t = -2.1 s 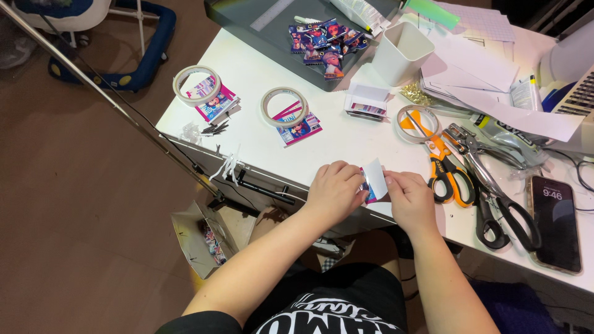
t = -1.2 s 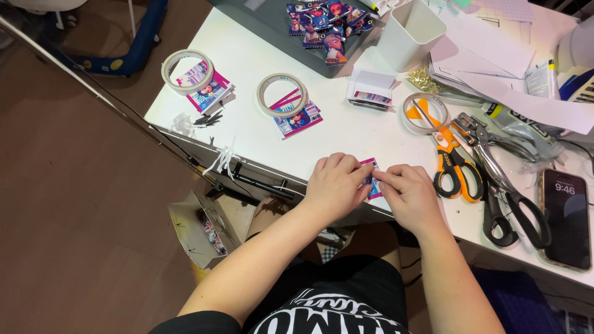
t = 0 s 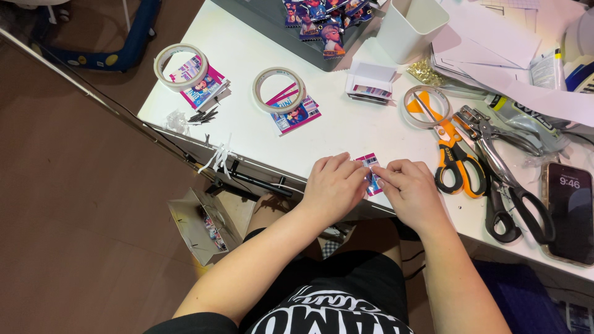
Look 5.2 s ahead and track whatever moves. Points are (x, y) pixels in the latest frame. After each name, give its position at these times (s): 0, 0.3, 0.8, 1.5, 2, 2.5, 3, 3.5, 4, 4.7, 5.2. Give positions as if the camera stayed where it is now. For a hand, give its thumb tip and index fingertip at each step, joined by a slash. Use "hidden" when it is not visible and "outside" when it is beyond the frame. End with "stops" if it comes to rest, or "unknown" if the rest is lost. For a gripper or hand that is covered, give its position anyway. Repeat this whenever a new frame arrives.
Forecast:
pink and blue printed paper wrapper: (370, 174) (371, 174) (373, 174) (375, 173) (377, 172) (376, 173) (376, 173) (374, 184) (376, 199) (371, 219) (363, 203)
left hand: (366, 182)/(366, 171) (365, 182)/(367, 164) (368, 180)/(369, 163) (376, 183)/(369, 165) (375, 183)/(368, 166) (374, 182)/(368, 165) (375, 183)/(367, 166) (368, 201)/(369, 174) (372, 192)/(366, 178) (372, 192)/(369, 197) (360, 172)/(358, 179)
right hand: (380, 182)/(375, 169) (380, 182)/(374, 170) (381, 181)/(375, 170) (385, 180)/(381, 173) (377, 157)/(378, 156) (387, 179)/(389, 163) (383, 168)/(391, 152) (382, 154)/(379, 149) (380, 190)/(380, 187) (373, 196)/(369, 199) (379, 202)/(378, 208)

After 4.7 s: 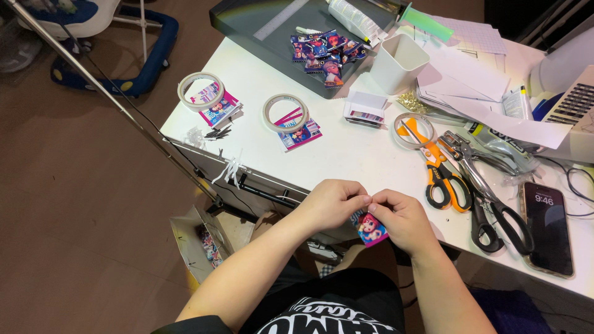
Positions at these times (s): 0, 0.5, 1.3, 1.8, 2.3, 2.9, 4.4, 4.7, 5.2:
pink and blue printed paper wrapper: (369, 225) (362, 212) (352, 163) (362, 111) hidden hidden hidden hidden hidden
pink and blue printed paper wrapper: (297, 130) (297, 130) (297, 130) (299, 127) (301, 131) (360, 186) (373, 197) (370, 200) (364, 193)
left hand: (369, 200)/(367, 205) (359, 183)/(357, 189) (341, 170)/(341, 148) (292, 141)/(292, 140) (284, 126)/(287, 122) (346, 179)/(345, 181) (369, 196)/(368, 189) (367, 192)/(366, 188) (361, 179)/(358, 176)
right hand: (370, 205)/(367, 208) (376, 212)/(375, 217) (365, 175)/(370, 170) (380, 118)/(373, 114) (360, 149)/(357, 145) (370, 200)/(368, 188) (373, 200)/(374, 194) stops

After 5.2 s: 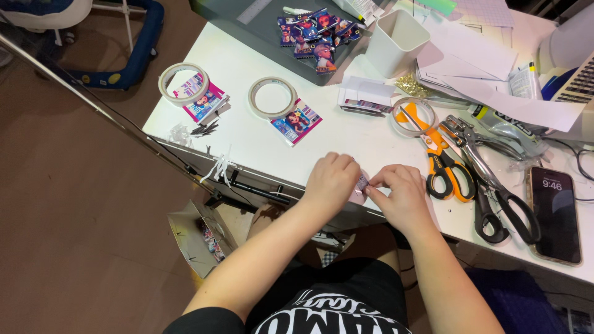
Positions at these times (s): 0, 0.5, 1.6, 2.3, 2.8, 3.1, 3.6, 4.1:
pink and blue printed paper wrapper: (360, 186) (357, 176) (357, 177) (363, 178) (356, 182) (356, 182) (352, 179) (355, 175)
left hand: (357, 172)/(354, 168) (359, 184)/(356, 173) (355, 183)/(355, 174) (351, 183)/(353, 177) (347, 192)/(341, 187) (343, 185)/(342, 184) (344, 192)/(345, 185) (354, 206)/(355, 191)
right hand: (369, 191)/(371, 185) (370, 187)/(373, 179) (360, 168)/(368, 159) (359, 210)/(365, 195) (362, 199)/(363, 191) (365, 191)/(367, 184) (365, 184)/(365, 179) (370, 174)/(372, 170)

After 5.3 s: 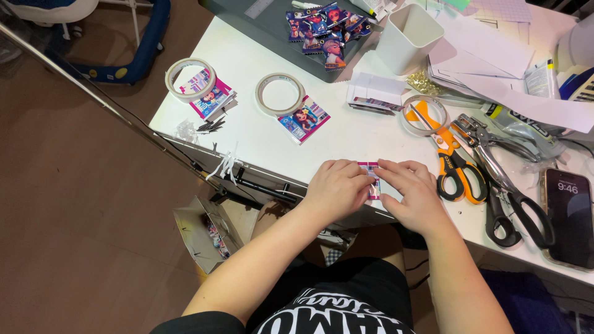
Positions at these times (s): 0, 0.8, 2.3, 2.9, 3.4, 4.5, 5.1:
pink and blue printed paper wrapper: (370, 180) (370, 179) (370, 180) (371, 180) (371, 178) (370, 186) (399, 107)
left hand: (368, 188)/(368, 181) (372, 191)/(368, 183) (373, 191)/(369, 184) (373, 192)/(367, 185) (372, 192)/(367, 184) (364, 196)/(372, 183) (327, 164)/(315, 136)
right hand: (380, 195)/(374, 170) (379, 187)/(382, 174) (376, 167)/(386, 163) (379, 163)/(387, 156) (382, 196)/(386, 167) (381, 191)/(374, 179) (413, 103)/(410, 102)

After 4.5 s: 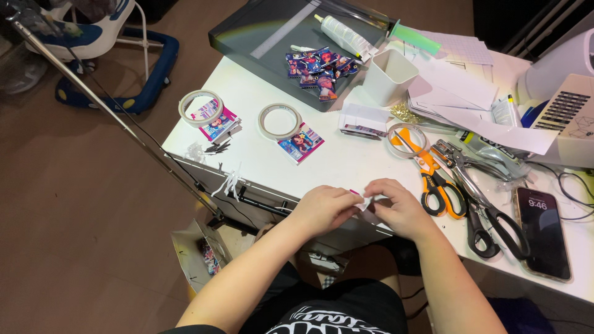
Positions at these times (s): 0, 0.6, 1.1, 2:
pink and blue printed paper wrapper: (362, 202) (385, 133) hidden hidden
pink and blue printed paper wrapper: (300, 143) (302, 142) (319, 176) (356, 189)
roll of white tape: (279, 122) (279, 122) (298, 149) (304, 152)
left hand: (356, 211)/(363, 198) (322, 183)/(312, 158) (312, 206)/(316, 189) (340, 196)/(339, 191)
right hand: (372, 207)/(365, 196) (396, 130)/(393, 129) (366, 150)/(367, 137) (376, 188)/(378, 182)

